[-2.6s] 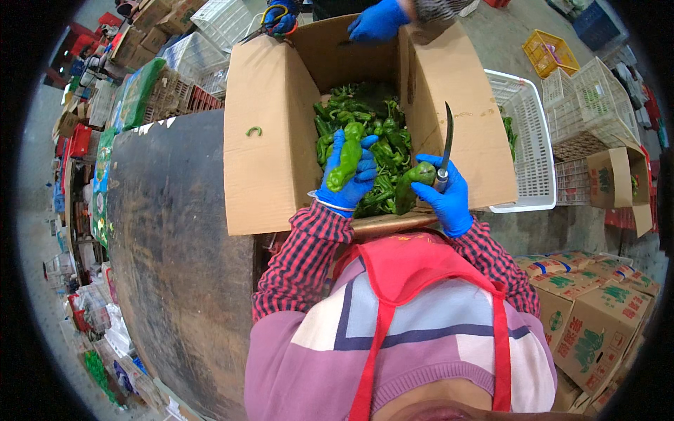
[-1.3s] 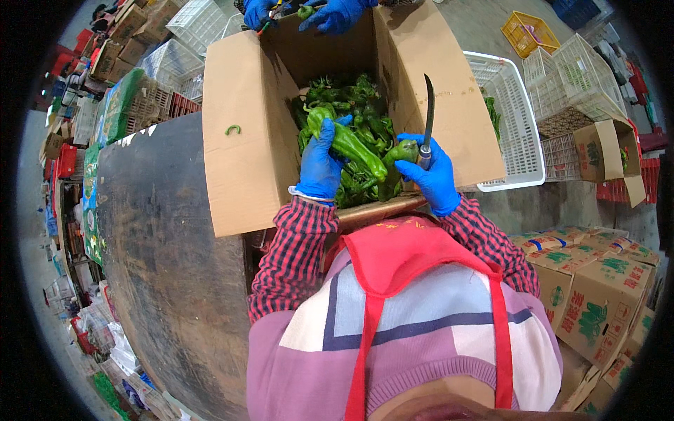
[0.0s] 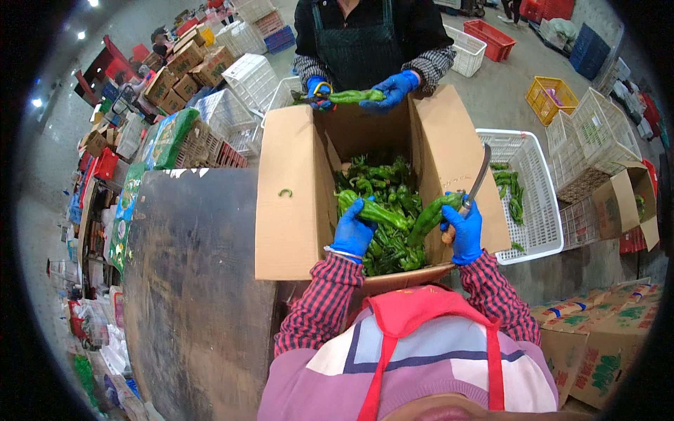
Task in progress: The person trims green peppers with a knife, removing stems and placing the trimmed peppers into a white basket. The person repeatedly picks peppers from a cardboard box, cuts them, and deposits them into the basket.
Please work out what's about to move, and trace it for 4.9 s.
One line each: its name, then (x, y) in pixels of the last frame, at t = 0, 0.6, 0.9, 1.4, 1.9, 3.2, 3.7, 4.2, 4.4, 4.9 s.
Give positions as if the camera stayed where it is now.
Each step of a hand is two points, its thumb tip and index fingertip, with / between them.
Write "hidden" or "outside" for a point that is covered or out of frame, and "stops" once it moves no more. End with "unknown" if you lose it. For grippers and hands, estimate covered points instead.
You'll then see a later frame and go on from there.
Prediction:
curved knife with wooden handle: (471, 196) (432, 201) (427, 203) (425, 223) (418, 222) (457, 206) (526, 184) (478, 194) (460, 196) (476, 212)
long light green pepper: (372, 212) (390, 233) (374, 233) (369, 242) (374, 245) (426, 209) (495, 188) hidden hidden hidden
grooved green pepper: (432, 216) (411, 209) (398, 217) (398, 230) hidden (394, 229) (397, 218) (412, 223) (419, 231) (425, 219)
left hand: (358, 202)/(366, 197) (391, 230)/(406, 217) (369, 220)/(390, 215) (362, 232)/(384, 237) (377, 254)/(389, 222) (391, 208)/(406, 194) (387, 204)/(410, 196) (408, 215)/(417, 199) (415, 221)/(424, 199) (413, 231)/(408, 191)
right hand: (445, 208)/(451, 196) (414, 216)/(415, 199) (432, 222)/(432, 209) (442, 230)/(445, 226) (430, 229)/(438, 228) (442, 218)/(425, 204) (505, 201)/(499, 179) (467, 200)/(468, 185) (439, 214)/(437, 192) (457, 231)/(454, 218)

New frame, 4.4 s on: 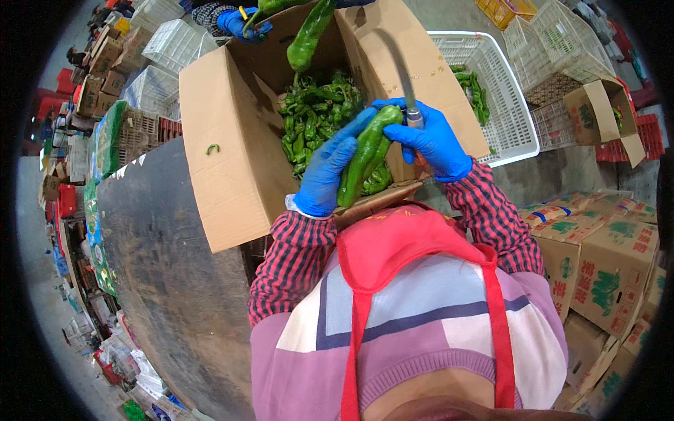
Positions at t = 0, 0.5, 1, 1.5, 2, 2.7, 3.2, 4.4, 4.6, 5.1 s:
curved knife with wooden handle: (411, 103) (435, 119) (430, 141) (535, 97) (446, 114) (434, 115) (433, 109) (407, 112) (397, 103) (407, 102)
grooved green pepper: (368, 153) (372, 137) (373, 152) (495, 75) hidden hidden hidden hidden hidden hidden
left hand: (357, 143)/(366, 113) (357, 156)/(342, 109) (340, 124)/(342, 130) (293, 129)/(304, 131) (329, 170)/(338, 157) (321, 174)/(324, 171) (312, 169)/(311, 161) (343, 184)/(333, 165) (352, 179)/(341, 166) (326, 152)/(321, 121)
right hand: (388, 129)/(381, 103) (416, 145)/(409, 129) (414, 161)/(402, 154) (515, 97)/(513, 91) (415, 129)/(410, 120) (413, 129)/(406, 123) (410, 125)/(405, 119) (384, 135)/(383, 120) (371, 130)/(371, 113) (378, 141)/(365, 118)

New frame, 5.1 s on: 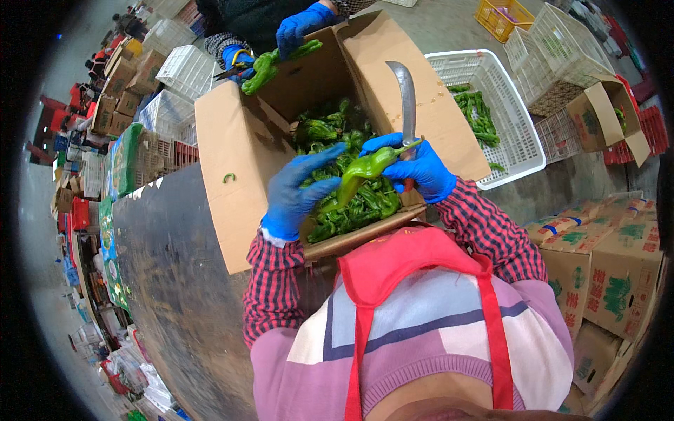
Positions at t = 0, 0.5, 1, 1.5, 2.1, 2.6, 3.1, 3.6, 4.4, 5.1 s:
curved knife with wooden handle: (409, 131) (385, 146) (406, 134) (400, 144) (422, 125) (425, 115) (400, 128) (401, 141) (394, 138) (385, 154)
twisted pale green pepper: (360, 172) (355, 163) (325, 183) (294, 160) (338, 171) (326, 182) (341, 189) (348, 212) (294, 207) (316, 185)
long dark green pepper: hidden hidden hidden (349, 174) (373, 155) (377, 162) (364, 188) (342, 169) (318, 195) (341, 172)
left hand: (336, 181)/(330, 152) (361, 180)/(351, 153) (338, 196)/(330, 167) (283, 152)/(297, 132) (321, 163)/(342, 143) (315, 167)/(342, 148) (355, 199)/(373, 176) (354, 214)/(359, 189) (310, 213)/(325, 186) (298, 164)/(323, 144)
right hand: (383, 169)/(370, 148) (389, 156)/(387, 148) (417, 142)/(417, 139) (389, 168)/(383, 146) (396, 146)/(390, 127) (399, 137)/(387, 115) (380, 153)/(375, 135) (398, 173)/(393, 155) (399, 160)/(403, 155) (370, 174)/(360, 163)

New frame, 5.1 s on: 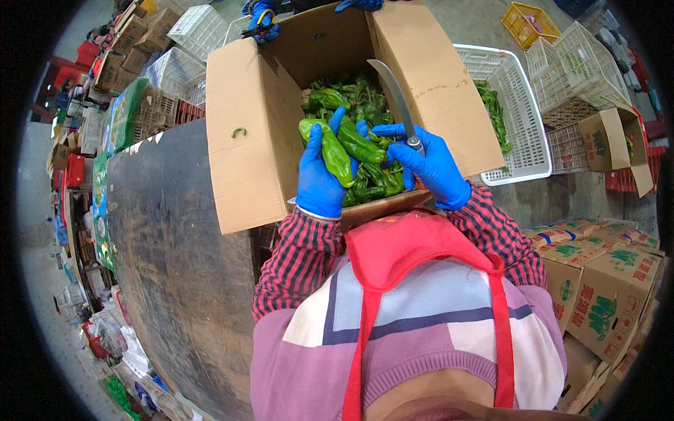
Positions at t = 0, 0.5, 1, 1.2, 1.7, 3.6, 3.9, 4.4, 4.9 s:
curved knife with wooden handle: (409, 128) (433, 126) (456, 138) (487, 137) (501, 138) (457, 143) (453, 141) (452, 135) (455, 132)
twisted pale green pepper: (330, 151) (351, 141) (343, 139) (365, 136) (389, 132) hidden hidden hidden hidden
long dark green pepper: (357, 141) (383, 139) (422, 115) (455, 109) hidden hidden hidden hidden hidden
large wavy green pepper: hidden hidden hidden hidden hidden hidden hidden (370, 191) (342, 121)
left hand: (314, 126)/(342, 110) (368, 153)/(362, 113) (327, 129)/(345, 103) (350, 131)/(361, 108) (381, 125)/(382, 108) (333, 170)/(333, 164) (331, 172)/(328, 159) (364, 201)/(362, 180) (339, 112)/(356, 108)
right hand: (392, 145)/(381, 134) (408, 152)/(396, 134) (450, 142)/(430, 138) (480, 140)/(464, 139) (479, 141)/(476, 124) (432, 155)/(428, 149) (430, 154)/(426, 149) (431, 149)/(427, 145) (431, 146)/(427, 142)

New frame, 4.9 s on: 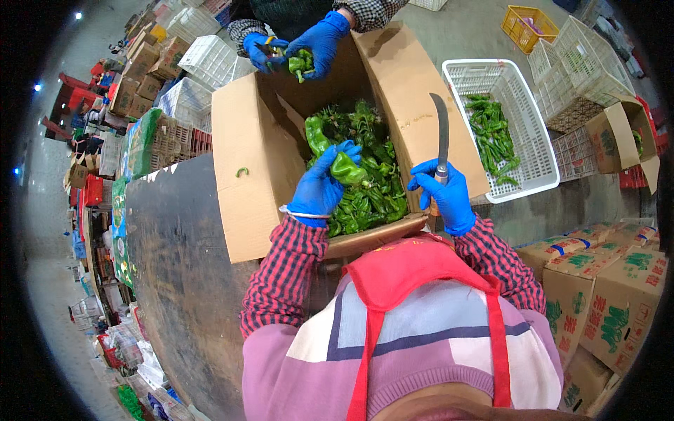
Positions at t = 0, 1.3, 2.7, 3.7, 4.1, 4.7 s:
curved knife with wooden handle: (442, 158) (386, 167) (430, 163) (431, 152) (422, 152) (442, 166)
large wavy green pepper: (333, 156) (325, 179) (384, 177) (352, 166) (365, 171) (378, 175)
left hand: (329, 148)/(347, 142) (330, 187)/(333, 140) (354, 178)/(367, 177) (321, 174)/(336, 169) (350, 191)/(342, 165) (351, 191)/(351, 156)
right hand: (418, 174)/(415, 170) (372, 192)/(364, 178) (404, 186)/(408, 166) (408, 169)/(406, 150) (397, 173)/(388, 155) (414, 193)/(407, 166)

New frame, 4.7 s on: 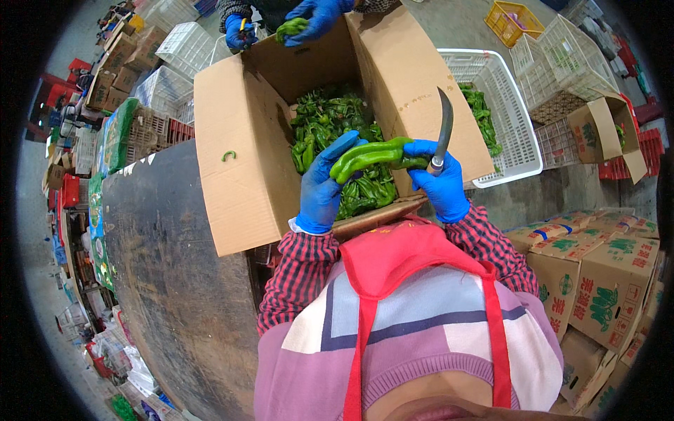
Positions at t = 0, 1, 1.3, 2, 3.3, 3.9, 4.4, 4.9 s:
curved knife with wooden handle: (441, 148) (578, 148) (547, 166) (536, 156) (424, 129) (416, 124) (386, 138) (403, 140)
large wavy green pepper: (377, 156) (519, 119) hidden hidden hidden hidden hidden hidden
long curved green pepper: hidden hidden hidden (354, 139) (377, 144) (372, 162) (355, 180) (375, 172)
left hand: (351, 172)/(350, 136) (362, 149)/(372, 138) (367, 194)/(369, 194) (364, 153)/(367, 140) (348, 143)/(367, 146) (387, 157)/(388, 136) (371, 178)/(373, 159) (367, 191)/(375, 148)
right hand: (413, 175)/(406, 148) (546, 136)/(553, 126) (521, 159)/(525, 150) (505, 152)/(507, 143) (392, 157)/(392, 126) (392, 141)/(389, 135) (409, 150)/(407, 143) (391, 172)/(383, 158)

